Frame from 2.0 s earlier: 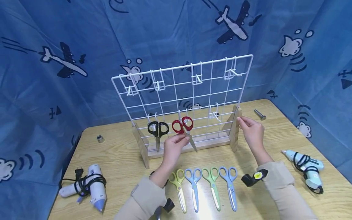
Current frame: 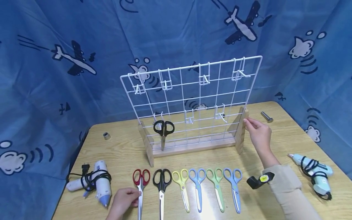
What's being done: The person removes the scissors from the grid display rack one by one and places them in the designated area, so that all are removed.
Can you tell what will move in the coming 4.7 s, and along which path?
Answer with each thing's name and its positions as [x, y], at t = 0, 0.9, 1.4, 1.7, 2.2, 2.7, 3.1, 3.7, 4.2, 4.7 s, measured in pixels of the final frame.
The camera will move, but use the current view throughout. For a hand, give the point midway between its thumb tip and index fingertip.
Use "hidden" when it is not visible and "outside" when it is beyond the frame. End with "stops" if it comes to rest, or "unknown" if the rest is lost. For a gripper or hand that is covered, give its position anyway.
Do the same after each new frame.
black-handled scissors: [163, 135] [163, 135] [163, 135] [163, 135] [163, 135] [165, 136] [165, 137] [149, 155] [121, 172] [124, 180]
left hand: [143, 189] [144, 189] [146, 170] [157, 147] [165, 137] [165, 138] [165, 139] [147, 157] [124, 172] [125, 179]

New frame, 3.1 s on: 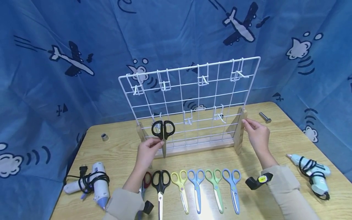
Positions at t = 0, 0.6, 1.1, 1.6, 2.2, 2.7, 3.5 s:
black-handled scissors: [164, 138] [147, 156] [120, 174] [122, 182] [126, 183] stops
left hand: [164, 140] [146, 158] [122, 174] [123, 180] [128, 181] stops

